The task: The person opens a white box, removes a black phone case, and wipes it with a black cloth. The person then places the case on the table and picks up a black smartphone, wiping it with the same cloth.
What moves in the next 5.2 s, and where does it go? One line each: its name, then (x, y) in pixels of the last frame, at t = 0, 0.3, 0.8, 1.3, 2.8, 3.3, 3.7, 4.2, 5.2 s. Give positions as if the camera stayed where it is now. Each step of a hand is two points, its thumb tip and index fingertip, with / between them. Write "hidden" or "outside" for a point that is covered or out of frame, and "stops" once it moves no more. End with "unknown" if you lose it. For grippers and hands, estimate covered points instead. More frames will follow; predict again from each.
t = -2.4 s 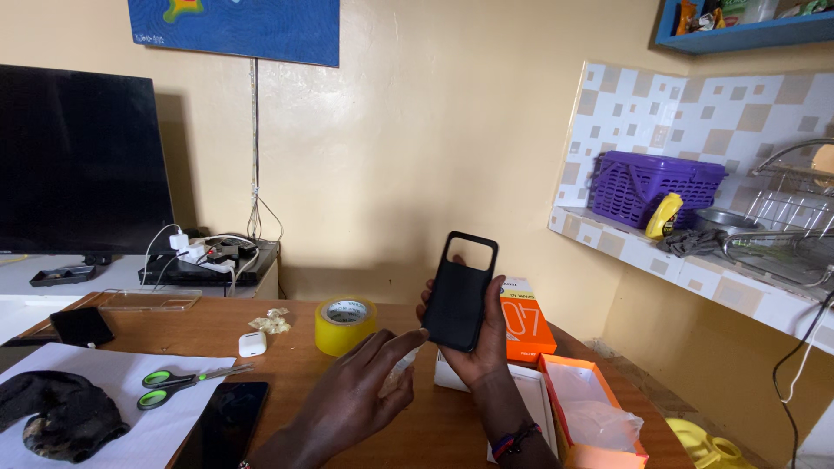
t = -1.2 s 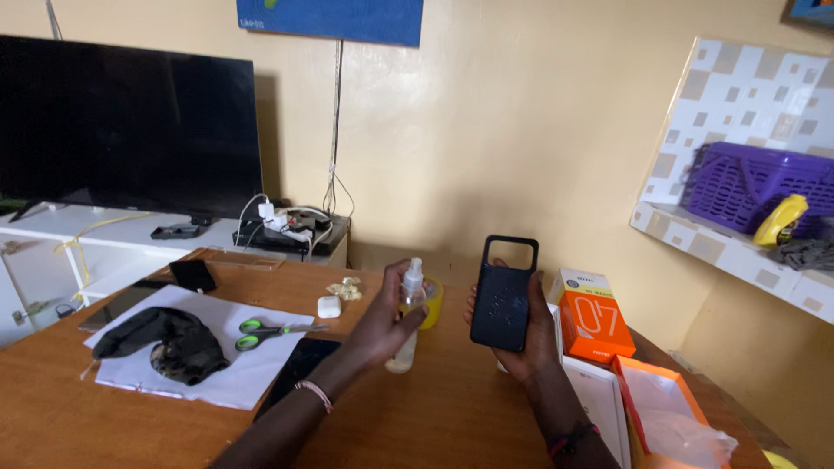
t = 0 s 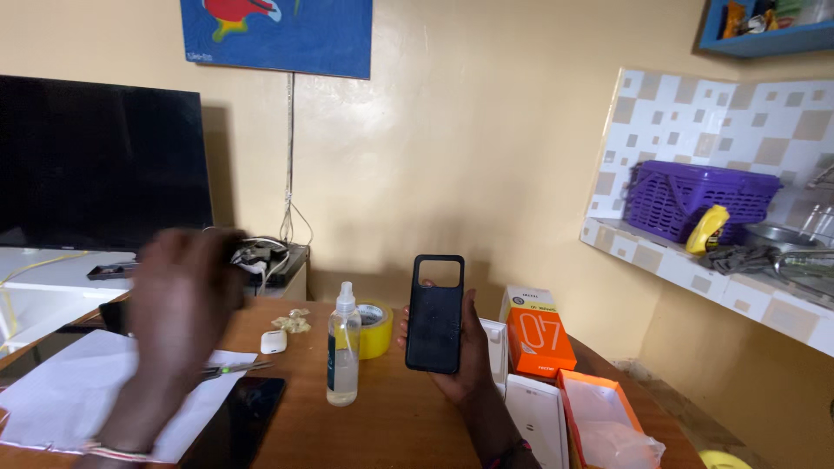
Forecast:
black phone case: (435, 314) (451, 279) (439, 287) (454, 286) (459, 288) (455, 293) (437, 291) (450, 293) (467, 310)
black cloth: (224, 250) (404, 284) (442, 314) (459, 322) (440, 358) (437, 330) (420, 318) (436, 340) (457, 341)
left hand: (228, 278)/(232, 246) (454, 314)/(462, 287) (444, 311)/(450, 297) (469, 318)/(465, 308) (457, 329)/(448, 325) (440, 317)/(433, 302) (418, 294)/(408, 295) (432, 289)/(418, 298) (457, 341)/(463, 322)
right hand: (475, 292)/(426, 286) (485, 286)/(447, 284) (472, 290)/(434, 288) (501, 292)/(449, 293) (486, 278)/(458, 259) (469, 281)/(444, 264) (454, 278)/(424, 277) (466, 271)/(436, 278) (486, 295)/(463, 288)

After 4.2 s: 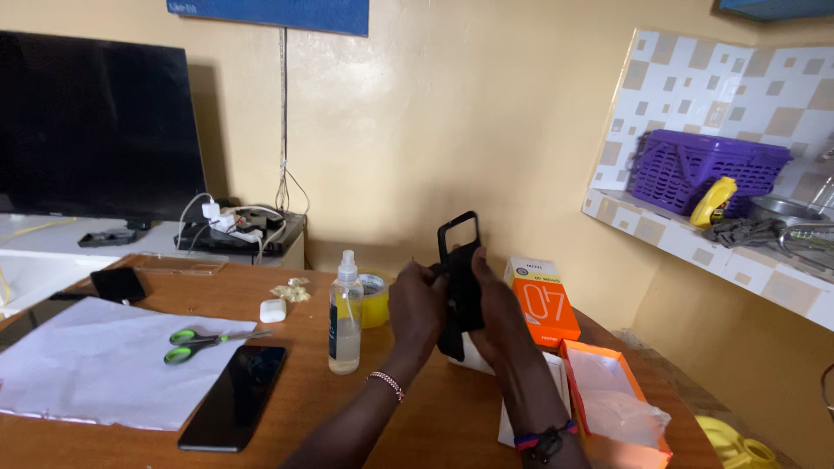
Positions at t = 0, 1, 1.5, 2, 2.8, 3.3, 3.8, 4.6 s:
black phone case: (463, 271) (478, 289) (458, 286) (457, 279) (452, 331) (445, 341) (442, 338) (450, 334)
black cloth: (450, 319) (471, 320) (450, 304) (462, 290) (458, 283) (450, 265) (445, 263) (427, 263)
left hand: (443, 267)/(429, 275) (468, 320)/(474, 301) (463, 307)/(461, 287) (474, 299)/(471, 280) (462, 296)/(460, 273) (452, 279)/(445, 272) (436, 274)/(439, 260) (423, 271)/(418, 263)
right hand: (480, 249)/(448, 255) (498, 273)/(473, 266) (487, 277)/(453, 259) (485, 276)/(452, 255) (483, 278)/(453, 271) (466, 272)/(432, 265) (460, 271)/(429, 276) (459, 272)/(434, 267)

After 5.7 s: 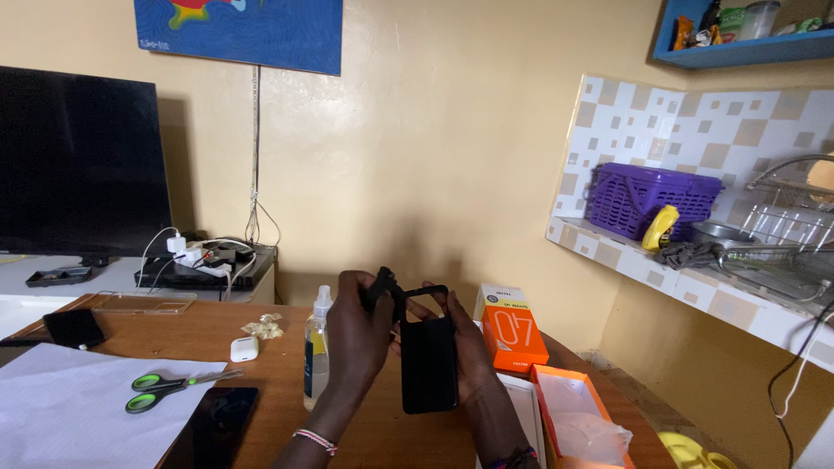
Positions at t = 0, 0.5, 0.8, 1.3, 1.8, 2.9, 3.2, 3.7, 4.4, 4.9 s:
black phone case: (427, 349) (435, 349) (442, 344) (421, 344) (427, 376) (425, 374) (428, 381) (435, 387) (431, 315) (468, 312)
black cloth: (383, 289) (400, 316) (401, 330) (392, 330) (411, 305) (397, 306) (410, 308) (415, 312) (386, 327) (422, 334)
left hand: (384, 297)/(376, 288) (404, 298)/(403, 287) (423, 337)/(411, 312) (397, 326)/(385, 315) (401, 317)/(402, 297) (387, 308)/(382, 294) (407, 313)/(403, 294) (405, 324)/(414, 295) (396, 320)/(391, 326) (428, 335)/(418, 344)
right hand: (453, 292)/(423, 287) (465, 293)/(436, 287) (479, 290)/(449, 279) (442, 290)/(416, 282) (418, 298)/(394, 314) (420, 300)/(397, 291) (427, 305)/(402, 311) (428, 309)/(396, 327) (477, 298)/(424, 283) (491, 290)/(440, 304)

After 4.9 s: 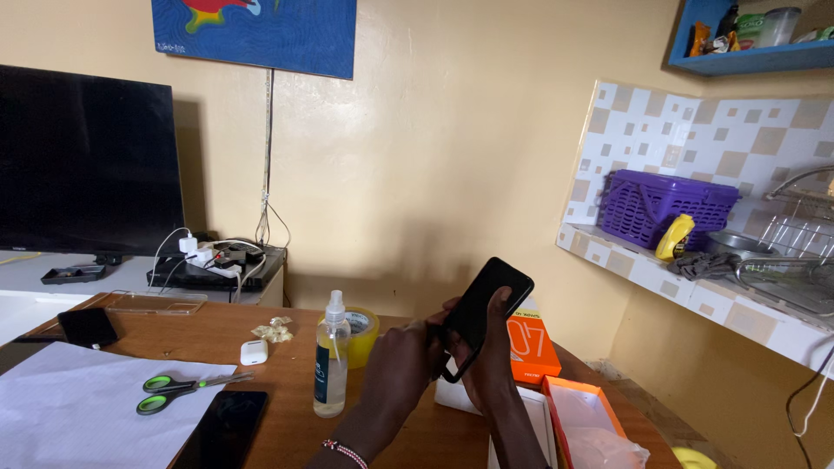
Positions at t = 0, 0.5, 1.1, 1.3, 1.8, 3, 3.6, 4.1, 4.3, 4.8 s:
black phone case: (481, 317) (464, 324) (469, 325) (476, 322) (461, 327) (429, 333) (425, 374) (426, 372) (418, 385) (421, 382)
black cloth: (434, 337) (425, 330) (430, 344) (431, 339) (419, 312) (438, 347) (425, 337) (406, 323) (409, 328) (400, 327)
left hand: (440, 339)/(429, 348) (430, 333)/(413, 324) (439, 352)/(439, 334) (446, 340)/(434, 320) (424, 320)/(420, 299) (436, 362)/(443, 342) (418, 349)/(427, 324) (402, 335)/(397, 316) (405, 341)/(411, 316) (395, 334)/(391, 319)
right hand: (504, 295)/(452, 307) (505, 295)/(437, 298) (518, 291)/(448, 278) (531, 294)/(458, 275) (513, 303)/(448, 293) (451, 306)/(414, 307) (444, 312)/(410, 305) (438, 311)/(410, 296) (424, 322)/(398, 319) (427, 314)/(399, 304)

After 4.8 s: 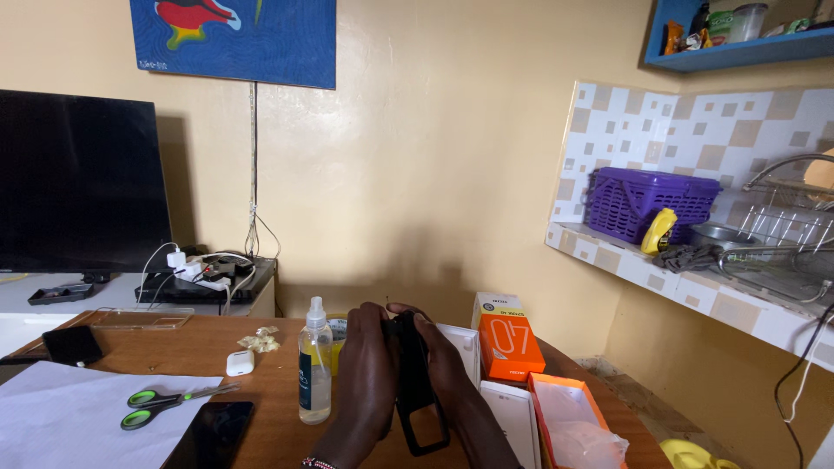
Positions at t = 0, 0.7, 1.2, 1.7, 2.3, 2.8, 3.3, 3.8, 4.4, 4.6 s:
black phone case: (416, 382) (430, 378) (431, 379) (442, 371) (440, 377) (426, 373) (429, 369) (425, 364) (423, 368) (421, 374)
black cloth: (392, 328) (378, 334) (379, 335) (394, 319) (397, 332) (377, 325) (369, 313) (406, 311) (379, 317) (387, 321)
left hand: (387, 336)/(383, 321) (400, 334)/(399, 328) (398, 345)/(402, 327) (424, 344)/(428, 312) (425, 343)/(429, 320) (395, 320)/(385, 311) (387, 317)/(380, 314) (404, 330)/(404, 308) (389, 323)/(384, 319) (398, 328)/(395, 312)
right hand: (419, 314)/(391, 306) (437, 316)/(410, 312) (437, 314)/(407, 310) (448, 307)/(416, 298) (441, 309)/(405, 304) (432, 308)/(405, 308) (444, 305)/(414, 298) (437, 300)/(406, 292) (432, 301)/(396, 300) (428, 303)/(394, 302)

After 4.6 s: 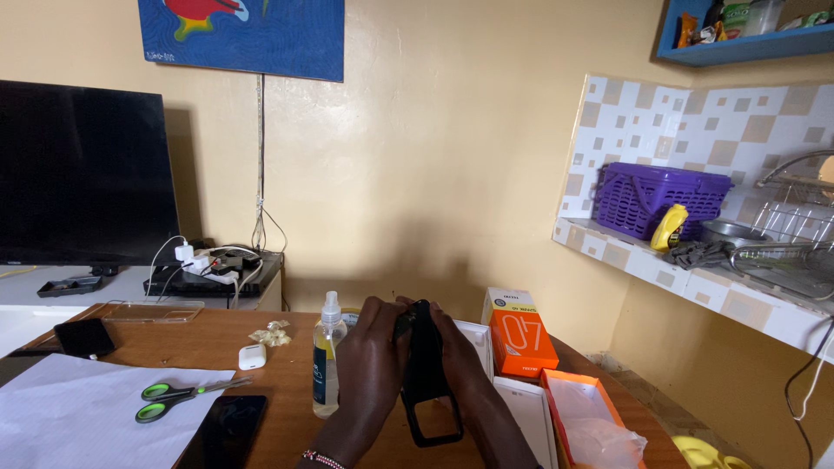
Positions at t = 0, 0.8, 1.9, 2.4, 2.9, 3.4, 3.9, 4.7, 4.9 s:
black phone case: (427, 373) (433, 356) (465, 348) (465, 346) (452, 354) (444, 355) (448, 355) stops
clear spray bottle: (326, 358) (326, 358) (326, 358) (344, 349) (386, 374) stops
black cloth: (404, 322) (394, 318) (429, 428) stops
left hand: (404, 326)/(401, 309) (396, 321)/(394, 309) (422, 351)/(408, 318) (362, 329)/(332, 276) (422, 373)/(439, 330) (415, 372)/(430, 327) (412, 372)/(426, 328) (419, 378)/(435, 327) (419, 377)/(438, 329)
right hand: (435, 300)/(400, 299) (459, 293)/(424, 280) (501, 298)/(470, 289) (504, 297)/(467, 291) (476, 295)/(445, 290) (466, 294)/(432, 293) (469, 294)/(435, 292) (453, 302)/(422, 305) (455, 299)/(424, 301)

